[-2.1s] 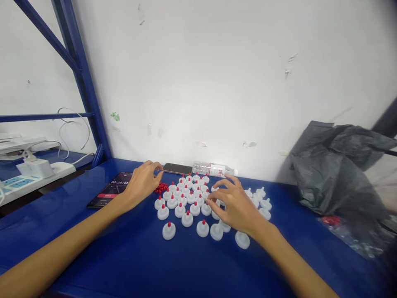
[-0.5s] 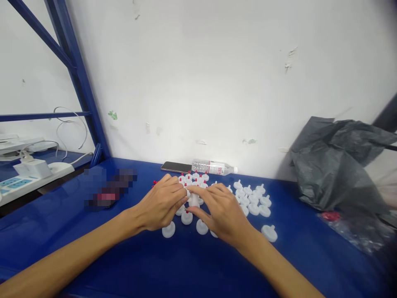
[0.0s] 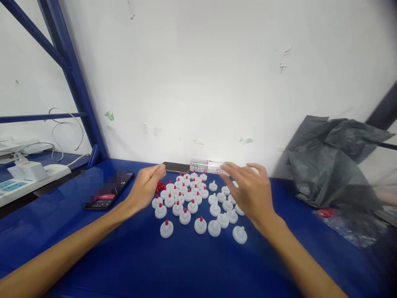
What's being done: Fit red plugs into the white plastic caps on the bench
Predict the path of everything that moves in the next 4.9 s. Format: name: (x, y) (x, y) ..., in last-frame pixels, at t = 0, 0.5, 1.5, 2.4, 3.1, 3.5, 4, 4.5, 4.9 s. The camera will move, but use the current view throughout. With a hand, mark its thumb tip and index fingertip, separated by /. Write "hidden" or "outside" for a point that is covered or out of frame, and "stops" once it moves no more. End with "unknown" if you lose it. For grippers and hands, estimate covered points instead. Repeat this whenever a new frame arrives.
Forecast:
white plastic cap: (200, 226) (200, 226) (200, 226) (204, 200) (197, 202) (197, 193) (197, 198) (240, 174) (200, 212)
small red plug: (201, 219) (201, 219) (201, 219) (198, 200) hidden hidden (190, 195) hidden hidden
left hand: (166, 166)/(157, 182) (156, 173)/(158, 179) (149, 181)/(151, 186) (172, 178)/(176, 180) (184, 198)/(184, 207) (185, 187)/(178, 202) (185, 197)/(182, 208) (166, 168)/(158, 185) (161, 171)/(161, 175)
right hand: (222, 174)/(214, 171) (207, 195)/(206, 197) (204, 203)/(205, 207) (202, 199)/(197, 200) (191, 197)/(190, 200) (193, 189)/(188, 192) (191, 195)/(189, 198) (235, 170)/(232, 175) (194, 209)/(197, 214)

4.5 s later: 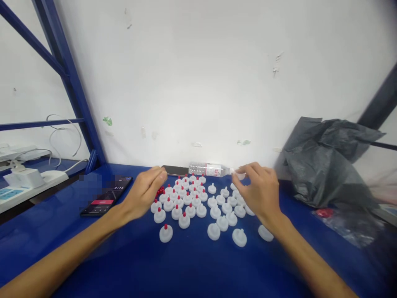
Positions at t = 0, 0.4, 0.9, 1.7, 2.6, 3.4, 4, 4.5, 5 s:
white plastic cap: (239, 175) (200, 215) (195, 229) stops
white plastic cap: hidden hidden hidden (208, 193) (193, 206) (204, 188) hidden hidden hidden
left hand: (165, 171)/(158, 188) (161, 174)/(160, 179) (161, 176)/(158, 183) (158, 177)/(160, 184) (186, 205)/(180, 214) (156, 170)/(153, 179) (153, 175)/(153, 186) stops
right hand: (234, 171)/(230, 177) (194, 212)/(196, 217) (200, 198)/(197, 195) (206, 193)/(200, 191) (190, 210)/(191, 219) (209, 190)/(201, 186) (208, 198)/(197, 196) stops

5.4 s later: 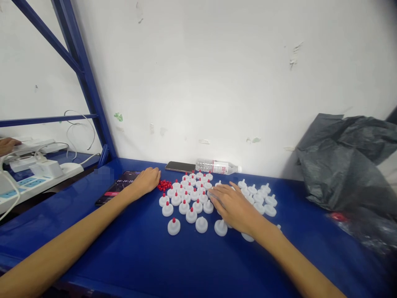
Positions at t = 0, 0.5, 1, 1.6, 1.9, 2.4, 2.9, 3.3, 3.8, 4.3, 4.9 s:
white plastic cap: hidden hidden hidden hidden hidden hidden (211, 178) (197, 192) (194, 193) (237, 166) (233, 173)
left hand: (158, 172)/(157, 178) (161, 169)/(159, 177) (168, 166)/(165, 176) (172, 175)/(172, 179) (172, 172)/(172, 177) (171, 172)/(173, 177) (170, 167)/(175, 168) (188, 190)/(189, 190) (191, 188)/(183, 200) (166, 158)/(157, 171) (167, 173)/(172, 174)
right hand: (213, 197)/(204, 194) (212, 198)/(204, 195) (211, 192)/(202, 195) (212, 191)/(205, 194) (213, 191)/(205, 193) (213, 190)/(204, 189) (211, 179)/(205, 177) (193, 196)/(188, 196) (190, 197)/(189, 203) (233, 166)/(227, 165) (228, 174)/(225, 180)

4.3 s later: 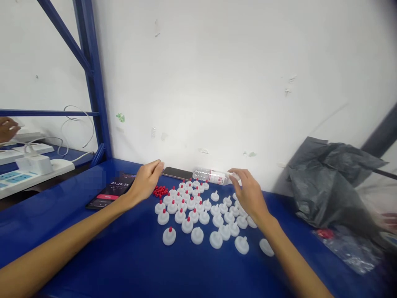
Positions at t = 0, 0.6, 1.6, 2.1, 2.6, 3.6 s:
white plastic cap: (234, 177) (230, 184) hidden hidden hidden hidden
white plastic cap: hidden hidden (200, 208) (201, 202) (207, 196) (228, 183)
left hand: (166, 164)/(156, 177) (164, 179)/(168, 180) (171, 186)/(169, 189) unknown
right hand: (231, 177)/(225, 175) (225, 184)/(221, 191) unknown

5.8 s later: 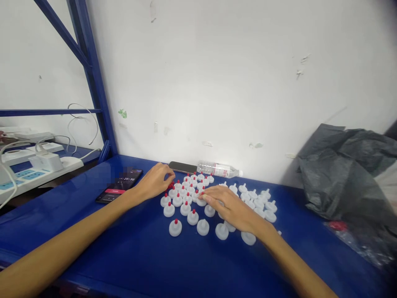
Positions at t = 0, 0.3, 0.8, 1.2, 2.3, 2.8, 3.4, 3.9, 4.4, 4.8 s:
white plastic cap: (202, 199) (203, 189) (196, 198) (204, 189) hidden hidden hidden hidden hidden hidden
white plastic cap: (193, 219) (193, 219) (193, 219) (193, 219) (193, 219) (193, 219) (193, 214) (199, 200) (221, 181) hidden
small red plug: (194, 211) (194, 211) (194, 211) (194, 211) (194, 211) (194, 211) (193, 206) (190, 195) hidden hidden
right hand: (201, 197)/(195, 203) (203, 194)/(196, 196) (192, 203)/(196, 206) (207, 192)/(197, 198) (199, 208)/(196, 214) (197, 208)/(195, 214) (191, 212)/(189, 220) (193, 203)/(192, 203) (218, 182)/(208, 182) (209, 193)/(202, 198)

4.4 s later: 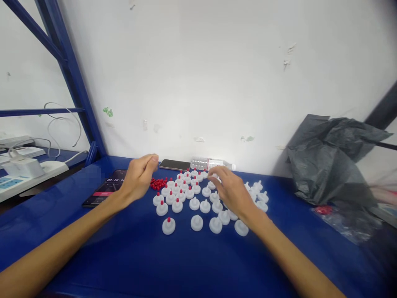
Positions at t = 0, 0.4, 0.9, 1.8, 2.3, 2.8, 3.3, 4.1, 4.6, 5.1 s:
white plastic cap: hidden hidden hidden hidden (198, 186) (187, 192) (207, 176) hidden hidden hidden
white plastic cap: (169, 226) (169, 226) (169, 226) (169, 226) (169, 226) (169, 226) (169, 226) (169, 226) (169, 226) (190, 203)
left hand: (159, 157)/(152, 174) (164, 169)/(165, 171) (161, 174)/(166, 176) (166, 172)/(164, 182) (167, 167)/(170, 168) (186, 186)/(173, 198) (164, 158)/(155, 169) (163, 170)/(163, 176) unknown
right hand: (211, 178)/(201, 179) (203, 189)/(197, 194) (199, 194)/(195, 202) (199, 190)/(189, 190) (196, 190)/(190, 184) (186, 196)/(179, 200) (215, 180)/(199, 173) (198, 193)/(190, 188) (170, 239)/(160, 236) (183, 206)/(178, 203)

